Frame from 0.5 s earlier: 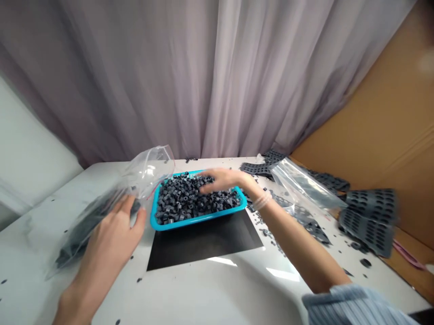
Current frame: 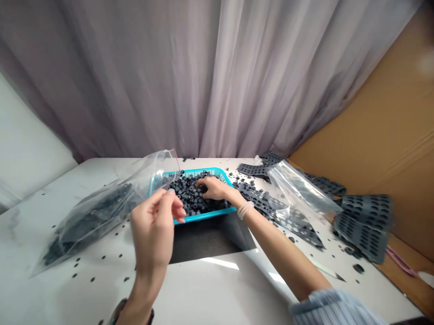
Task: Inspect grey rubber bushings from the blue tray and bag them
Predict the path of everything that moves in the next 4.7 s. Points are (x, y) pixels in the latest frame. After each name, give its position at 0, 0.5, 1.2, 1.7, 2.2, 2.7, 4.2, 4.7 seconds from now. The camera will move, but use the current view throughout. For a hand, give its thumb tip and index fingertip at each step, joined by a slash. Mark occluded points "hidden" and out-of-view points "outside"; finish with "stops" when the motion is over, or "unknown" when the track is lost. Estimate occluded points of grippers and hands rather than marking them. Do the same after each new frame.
handful of grey rubber bushings: hidden (203, 176) (197, 178) (201, 183) (200, 189) (197, 186) (201, 188) (199, 191)
left hand: (174, 191)/(182, 206) (186, 169)/(189, 168) (190, 170)/(194, 164) (192, 178)/(197, 171) (190, 179)/(195, 175) (189, 177)/(196, 172) (201, 176)/(202, 173) (197, 178)/(199, 174)
right hand: (197, 185)/(196, 182) (207, 170)/(204, 166) (209, 174)/(206, 165) (216, 166)/(220, 166) (218, 164)/(217, 161) (223, 161)/(222, 158) (216, 165)/(209, 169) (211, 171)/(209, 169)

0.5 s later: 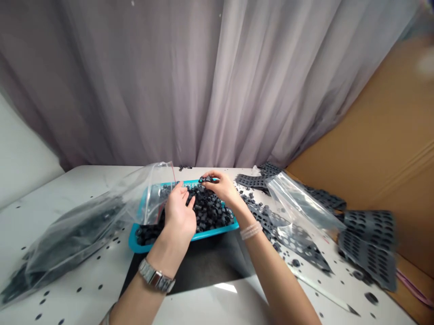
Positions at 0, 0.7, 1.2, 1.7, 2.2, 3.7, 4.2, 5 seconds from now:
handful of grey rubber bushings: (201, 188) (195, 191) (199, 196) (198, 202) (194, 199) (198, 202) (196, 204) (186, 189)
left hand: (183, 181)/(186, 179) (187, 181)/(191, 175) (189, 190)/(194, 183) (186, 191)/(193, 186) (186, 189)/(193, 183) (199, 188)/(200, 185) (194, 190)/(197, 185) (178, 180)/(180, 174)
right hand: (205, 181)/(202, 177) (208, 187)/(205, 177) (215, 178)/(219, 178) (217, 175)/(216, 172) (222, 172)/(222, 169) (215, 176)/(207, 180) (209, 183)/(207, 180) (203, 184)/(201, 181)

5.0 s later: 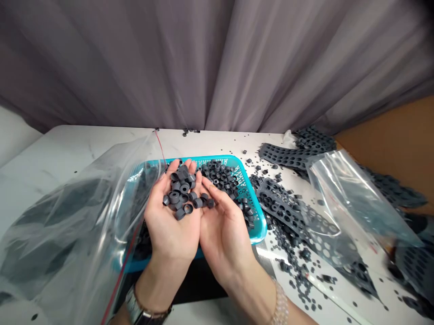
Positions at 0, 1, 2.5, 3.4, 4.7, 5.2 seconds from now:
handful of grey rubber bushings: (183, 192) (169, 189) (186, 193) (192, 193) (201, 198) (194, 194)
left hand: (169, 175)/(174, 162) (155, 173)/(159, 158) (176, 179)/(181, 161) (191, 178)/(190, 164) (200, 180)/(203, 168) (191, 176)/(196, 165)
right hand: (212, 186)/(209, 176) (193, 196)/(193, 171) (221, 179)/(211, 170) (213, 178)/(209, 180) (226, 171)/(222, 175) (233, 163)/(234, 184)

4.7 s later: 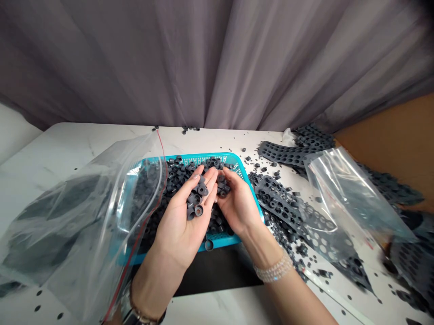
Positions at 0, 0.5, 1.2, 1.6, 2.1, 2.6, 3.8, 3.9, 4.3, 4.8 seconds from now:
handful of grey rubber bushings: (199, 194) (193, 190) (190, 187) (192, 188) (198, 187) (210, 185) (206, 190) (207, 190) (208, 193) (201, 195)
left hand: (199, 177)/(202, 165) (189, 173)/(195, 162) (184, 171)/(187, 159) (192, 174)/(188, 158) (199, 176)/(194, 161) (196, 178)/(194, 162) (192, 170)/(194, 160) (193, 172)/(195, 161) (196, 170)/(202, 159) (178, 172)/(197, 160)
right hand: (224, 168)/(220, 172) (232, 159)/(232, 180) (205, 175)/(202, 177) (200, 179)/(200, 177) (206, 177)/(205, 172) (232, 170)/(225, 170) (224, 170)/(222, 180) (220, 174)/(220, 177) (223, 178)/(215, 178) (219, 184)/(215, 179)

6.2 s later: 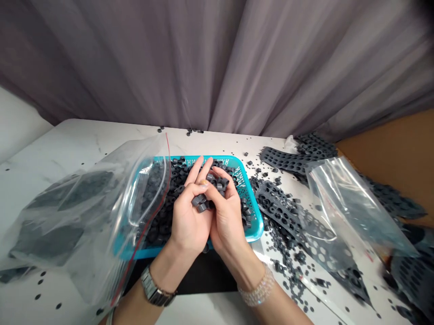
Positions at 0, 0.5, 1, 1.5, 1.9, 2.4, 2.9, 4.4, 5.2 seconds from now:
handful of grey rubber bushings: (209, 192) (213, 189) (217, 193) (212, 195) (217, 191) (229, 190) (230, 188) (226, 190) (226, 195)
left hand: (206, 182)/(203, 157) (219, 193)/(214, 154) (219, 199)/(228, 158) (204, 176)/(208, 160) (210, 192)/(211, 160) (223, 189)/(235, 179) (236, 191)/(236, 181) (213, 175)/(213, 169) (214, 176)/(214, 164)
right hand: (206, 181)/(216, 169) (228, 185)/(223, 174) (228, 180)/(222, 173) (221, 182)/(217, 176) (225, 179)/(221, 172) (231, 172)/(236, 168) (236, 171)/(238, 172) (231, 172)/(228, 175) (231, 177)/(223, 177)

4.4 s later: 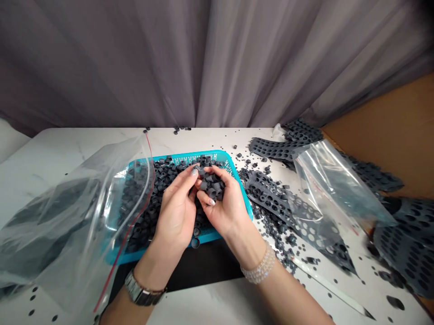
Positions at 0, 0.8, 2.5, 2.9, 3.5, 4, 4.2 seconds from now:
handful of grey rubber bushings: (212, 185) (210, 189) (108, 189) outside hidden hidden hidden
right hand: (214, 167)/(212, 169) (214, 172)/(205, 173) (85, 171)/(84, 177) outside (177, 193)/(168, 178) (283, 216)/(274, 207) (279, 224)/(269, 209)

